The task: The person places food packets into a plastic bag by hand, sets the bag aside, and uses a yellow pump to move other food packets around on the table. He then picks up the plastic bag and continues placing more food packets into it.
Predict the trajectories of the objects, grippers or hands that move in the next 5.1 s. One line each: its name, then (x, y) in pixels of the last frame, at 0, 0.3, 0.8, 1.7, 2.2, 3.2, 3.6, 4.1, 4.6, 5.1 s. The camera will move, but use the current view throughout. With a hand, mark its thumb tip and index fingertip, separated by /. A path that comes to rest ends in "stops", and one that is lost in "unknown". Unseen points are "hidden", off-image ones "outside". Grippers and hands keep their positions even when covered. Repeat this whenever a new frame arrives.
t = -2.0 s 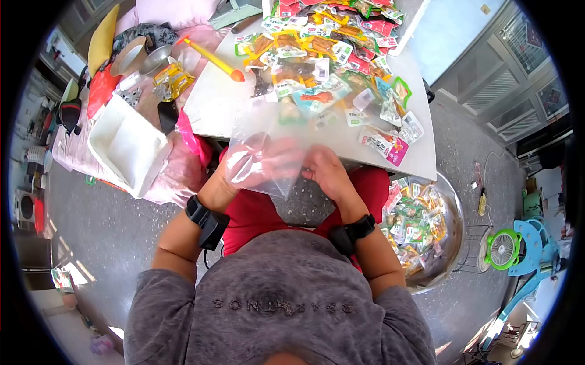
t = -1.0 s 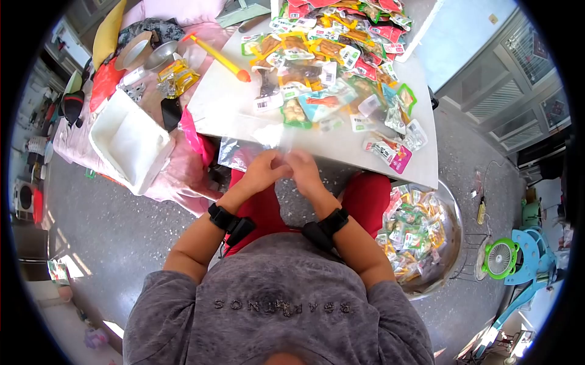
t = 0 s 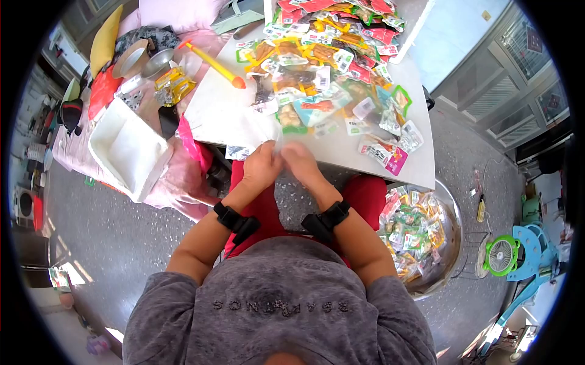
clear plastic bag: (253, 130) (250, 117) (247, 120) (253, 126) (254, 128) (247, 124) (247, 124) (250, 118) (247, 119) (249, 123)
yellow-edged food packet: hidden hidden (333, 119) (311, 146) (272, 136) (257, 126) (253, 125) (252, 123) (248, 122) (237, 125)
yellow-edged food packet: hidden hidden hidden hidden hidden hidden hidden hidden (348, 123) (312, 142)
left hand: (276, 154)/(273, 146) (268, 132)/(269, 121) (276, 140)/(276, 129) (291, 148)/(293, 135) (281, 150)/(286, 138) (277, 144)/(279, 135) (274, 144)/(276, 139) (270, 144)/(272, 137) (276, 148)/(273, 130) (300, 154)/(302, 139)
right hand: (283, 151)/(282, 151) (305, 138)/(309, 130) (325, 135)/(325, 133) (333, 142)/(331, 141) (295, 145)/(294, 143) (286, 137)/(284, 134) (287, 136)/(283, 130) (344, 130)/(352, 125) (362, 119)/(358, 118) (333, 135)/(325, 134)

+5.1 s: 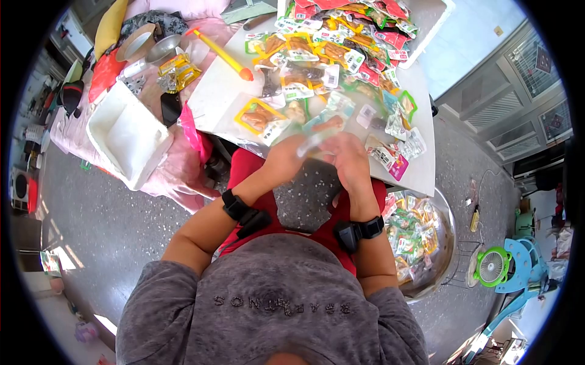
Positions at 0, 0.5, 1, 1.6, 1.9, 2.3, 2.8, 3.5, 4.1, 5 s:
clear plastic bag: (256, 117) (256, 117) (253, 118) (248, 119) (242, 121) (244, 119) (242, 105) (237, 113) stops
yellow-edged food packet: (262, 120) (262, 120) (262, 120) (262, 120) (262, 120) (249, 109) (251, 96) stops
yellow-edged food packet: (320, 141) (315, 143) (318, 149) (283, 136) (254, 130) (239, 127) (234, 110) (235, 116) stops
yellow-edged food packet: hidden hidden hidden hidden hidden hidden hidden hidden (300, 121) (314, 168)
left hand: (307, 152)/(309, 137) (303, 147)/(307, 147) (278, 143)/(273, 141) (278, 143)/(278, 139) (279, 145)/(281, 134) (275, 151)/(274, 135) (270, 130)/(268, 114) (303, 88)/(303, 83) (272, 104)/(279, 99) (289, 172)/(297, 167)
right hand: (342, 136)/(334, 134) (339, 152)/(333, 145) (335, 155)/(333, 147) (301, 132)/(295, 129) (285, 135)/(282, 139) (277, 137)/(274, 139) (308, 136)/(307, 132) (311, 139)/(309, 135) (331, 132)/(326, 123) (341, 162)/(318, 163)

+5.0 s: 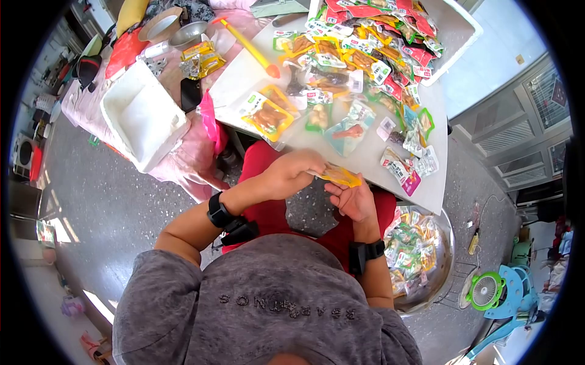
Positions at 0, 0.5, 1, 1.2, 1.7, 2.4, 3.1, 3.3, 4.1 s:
yellow-edged food packet: (335, 174) (327, 166) (309, 199) (317, 170) (334, 157) (313, 145) (280, 111) (281, 113) (273, 111)
left hand: (311, 176)/(320, 172) (298, 178)/(307, 174) (320, 180)/(322, 163) (317, 153)/(314, 136) (302, 140)/(302, 131) (294, 137)/(291, 136) (289, 140)/(288, 138) (292, 144)/(290, 141) (274, 152)/(279, 141)
right hand: (360, 172)/(337, 170) (354, 170)/(348, 158) (334, 174)/(331, 166) (343, 172)/(338, 160) (351, 166)/(350, 163) (325, 142)/(318, 138) (299, 141)/(294, 133) (303, 141)/(301, 136) (317, 132)/(319, 122)

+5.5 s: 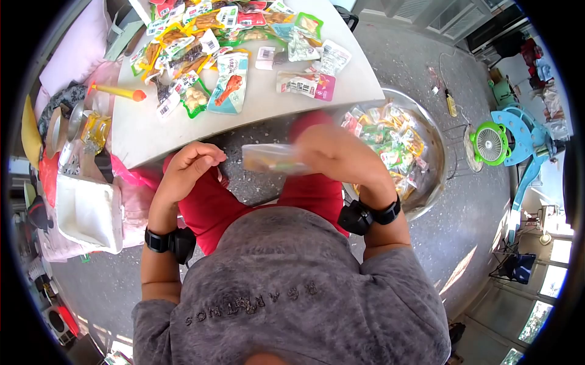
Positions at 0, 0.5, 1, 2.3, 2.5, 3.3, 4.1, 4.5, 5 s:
clear plastic bag: (276, 159) (369, 148) (373, 160) hidden hidden hidden hidden hidden hidden
yellow-edged food packet: (276, 160) (369, 150) (372, 161) hidden hidden hidden hidden hidden hidden
clear plastic bag: hidden hidden hidden hidden (90, 209) (147, 171) (193, 157) (195, 156) (177, 137)
left hand: (211, 158)/(218, 156) (215, 173)/(217, 173) (212, 171)/(214, 171) (102, 215)/(97, 217) (100, 215)/(101, 219) (139, 169)/(144, 173) (150, 150)/(162, 128) (152, 152)/(177, 127) (142, 145)/(134, 145)
right hand: (305, 156)/(307, 151) (385, 148)/(386, 150) (389, 152)/(390, 152) (308, 128)/(308, 122) (308, 128)/(307, 122) (275, 142)/(274, 134) (217, 137)/(210, 139) (215, 141)/(210, 140) (205, 120)/(207, 122)

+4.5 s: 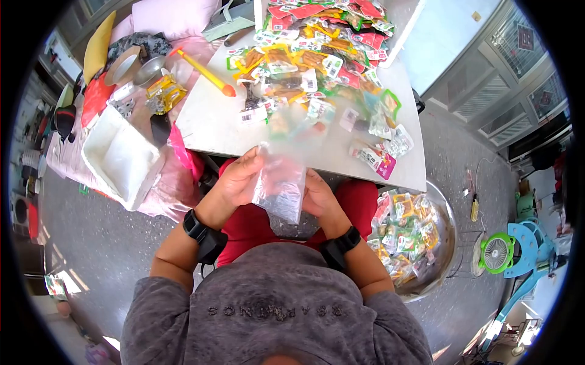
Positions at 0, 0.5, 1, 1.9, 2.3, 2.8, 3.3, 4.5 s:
clear plastic bag: (281, 178) (253, 149) (237, 143) (238, 132) (241, 130) (242, 131) (243, 136) (251, 122)
light blue food packet: (317, 120) (317, 120) (317, 120) (315, 123) (326, 116) (323, 146) (309, 161) (259, 121)
left hand: (257, 157)/(282, 148) (216, 137)/(208, 131) (270, 162)/(268, 157) (266, 142)/(264, 140) (273, 145)/(271, 143) (275, 145)/(273, 143) (280, 148)/(277, 148) (274, 150)/(275, 148)
right hand: (297, 173)/(293, 170) (286, 149)/(286, 151) (273, 149)/(273, 147) (290, 143)/(302, 127) (311, 135)/(315, 124) (346, 154)/(343, 146) (331, 159)/(325, 152) (300, 137)/(299, 133)

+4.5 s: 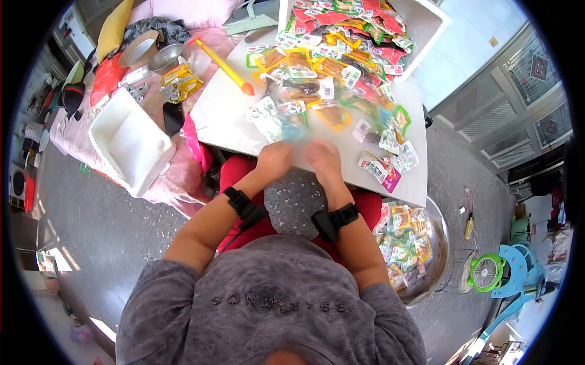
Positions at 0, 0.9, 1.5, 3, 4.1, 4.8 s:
light blue food packet: (387, 120) (390, 132) (328, 154) (330, 173) (267, 141) (258, 134)
left hand: (289, 154)/(289, 152) (285, 156)/(285, 154) (299, 149)/(296, 139) (291, 159)/(288, 158) (290, 161)/(288, 160) (282, 163)/(283, 147)
right hand: (315, 144)/(314, 139) (401, 140)/(403, 134) (350, 168)/(349, 160) (351, 186)/(350, 177) (300, 153)/(299, 153) (297, 151)/(296, 148)

